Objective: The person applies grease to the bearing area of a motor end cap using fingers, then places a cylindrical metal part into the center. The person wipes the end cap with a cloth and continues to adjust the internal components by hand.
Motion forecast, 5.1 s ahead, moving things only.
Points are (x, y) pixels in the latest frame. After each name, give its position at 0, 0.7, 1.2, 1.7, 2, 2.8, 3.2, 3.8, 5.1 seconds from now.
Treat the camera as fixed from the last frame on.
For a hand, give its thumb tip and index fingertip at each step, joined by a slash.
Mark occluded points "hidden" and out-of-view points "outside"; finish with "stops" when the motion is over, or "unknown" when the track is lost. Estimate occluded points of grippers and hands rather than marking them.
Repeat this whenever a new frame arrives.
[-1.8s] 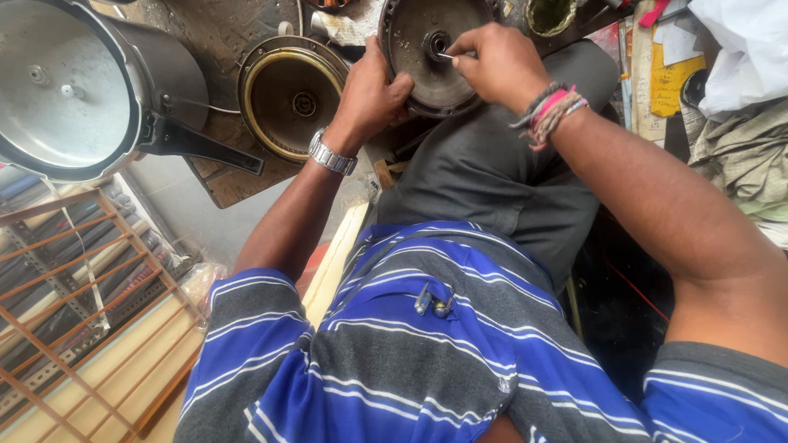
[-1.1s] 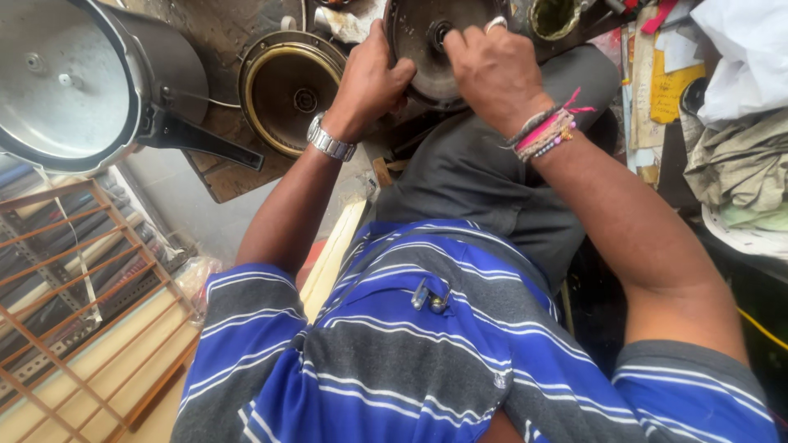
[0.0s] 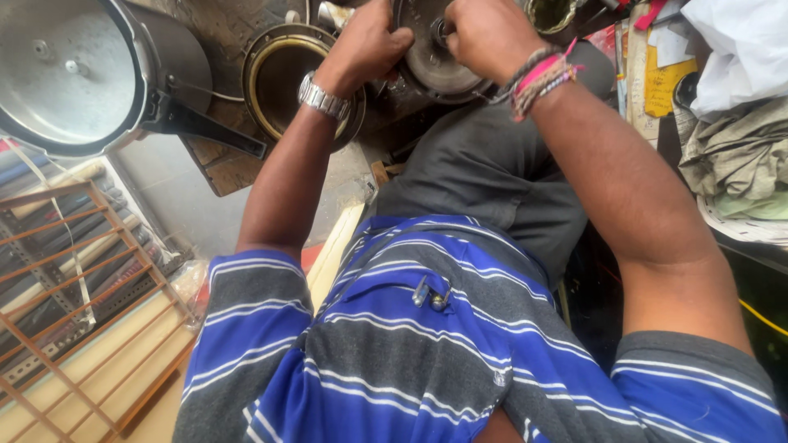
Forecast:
dark grey motor end cap: (445, 36) (447, 45) (447, 48) (445, 47) (446, 48) (441, 49) (438, 51) (439, 54) (440, 58)
thin metal pin: hidden (451, 50) (446, 49) (446, 50) (446, 49) (446, 43) (441, 39) (434, 46) hidden
left hand: (399, 37)/(393, 20) (398, 35)/(390, 5) (400, 35)/(395, 4) (397, 30)/(389, 9) (397, 31)/(389, 16) (387, 37)/(381, 34) (388, 38)/(384, 16) (391, 38)/(388, 17) (387, 42)/(384, 29)
right hand: (448, 43)/(450, 36) (459, 59)/(460, 46) (447, 55)/(449, 46) (453, 59)/(464, 52) (454, 50)/(468, 45) (461, 44)/(468, 49) (440, 46)/(451, 32) (435, 41)/(445, 31) (434, 36)/(448, 46)

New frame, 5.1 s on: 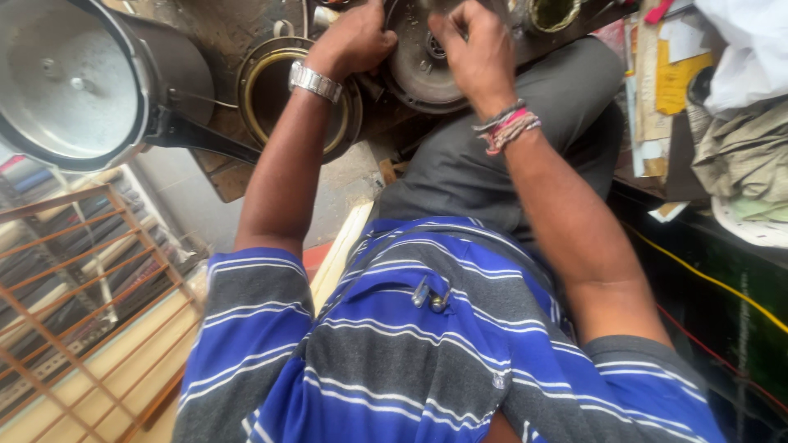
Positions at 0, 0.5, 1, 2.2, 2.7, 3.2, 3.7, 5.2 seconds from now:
small green grease jar: (554, 11) (554, 11) (554, 11) (480, 27) (485, 38) (479, 22) stops
left hand: (385, 33)/(382, 19) (390, 30)/(384, 4) (390, 23)/outside (444, 0)/(472, 5) (452, 8)/outside outside outside outside/(468, 3)

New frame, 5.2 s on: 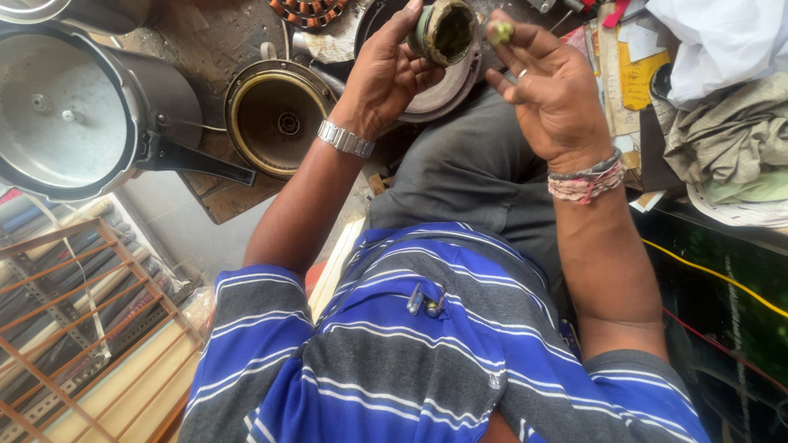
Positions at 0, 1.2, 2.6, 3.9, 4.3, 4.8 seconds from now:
small green grease jar: (443, 32) (510, 14) stops
left hand: (409, 8)/(432, 19) (410, 101)/(408, 103) (408, 101)/(405, 99) stops
right hand: (502, 90)/(502, 23) (451, 55)/(425, 33) (445, 62)/(417, 29) (452, 53)/(434, 35) (451, 55)/(438, 23) (450, 78)/(424, 48)

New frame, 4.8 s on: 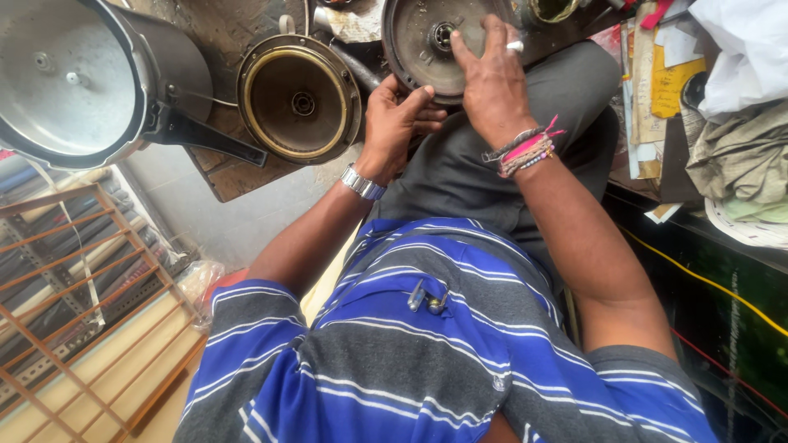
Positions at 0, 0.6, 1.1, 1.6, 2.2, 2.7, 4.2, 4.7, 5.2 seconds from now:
small green grease jar: (553, 6) (553, 6) (553, 6) (553, 6) (553, 6) (553, 6) (553, 6) (562, 18) (550, 43)
left hand: (426, 87)/(425, 84) (428, 88)/(425, 86) (425, 85)/(424, 83) (426, 87)/(423, 85) (427, 89)/(424, 86) (425, 90)/(421, 89) (517, 58)/outside (543, 43)/outside (520, 70)/(540, 10)
right hand: (475, 70)/(451, 35) (470, 70)/(440, 25) (479, 66)/(447, 34) (472, 63)/(445, 34) (473, 51)/(452, 23) (470, 50)/(449, 8) (607, 94)/(626, 31) (626, 96)/(622, 47) (550, 79)/(540, 63)

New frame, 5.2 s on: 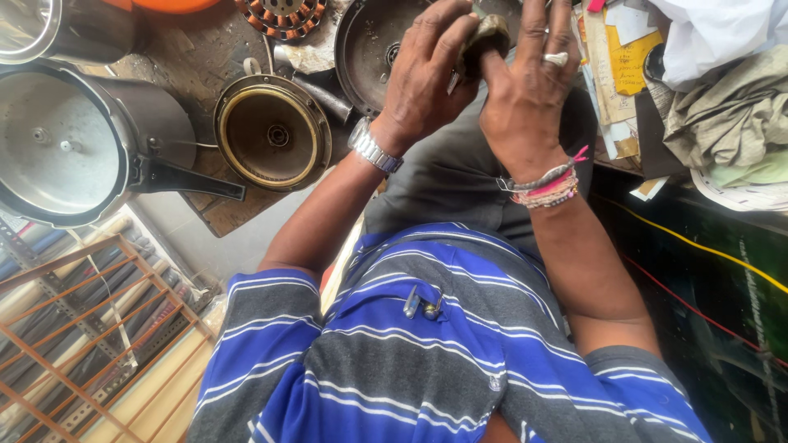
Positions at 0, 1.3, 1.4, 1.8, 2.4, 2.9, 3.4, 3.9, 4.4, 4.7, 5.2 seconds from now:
dark grey motor end cap: (395, 57) (395, 57) (395, 57) (395, 57) (399, 58) (414, 66) stops
small green grease jar: (485, 43) (497, 9) (494, 12) (481, 27) stops
left hand: (472, 70)/(471, 14) (496, 29)/outside unknown
right hand: (503, 75)/(492, 61) (547, 86)/(554, 5) (544, 83)/(552, 5) (452, 90)/(437, 49) (424, 96)/(407, 36) (453, 74)/(429, 39) (451, 68)/(425, 39) (457, 82)/(432, 43) (458, 73)/(426, 59) (451, 55)/(431, 40) (445, 63)/(427, 38)

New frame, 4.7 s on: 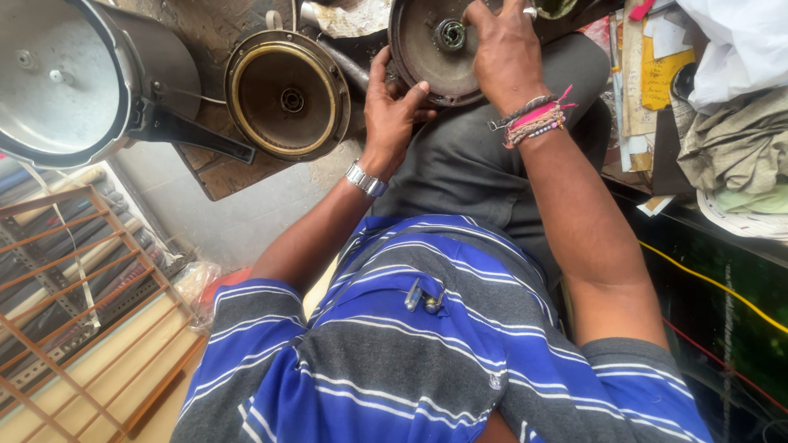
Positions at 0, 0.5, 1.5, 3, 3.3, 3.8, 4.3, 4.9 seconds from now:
right hand: (489, 37)/(472, 17) (481, 44)/(468, 14) (476, 41)/(456, 16) (440, 66)/(462, 25) (428, 75)/(446, 33) (427, 80)/(456, 42) (429, 78)/(452, 40) (437, 81)/(453, 45)

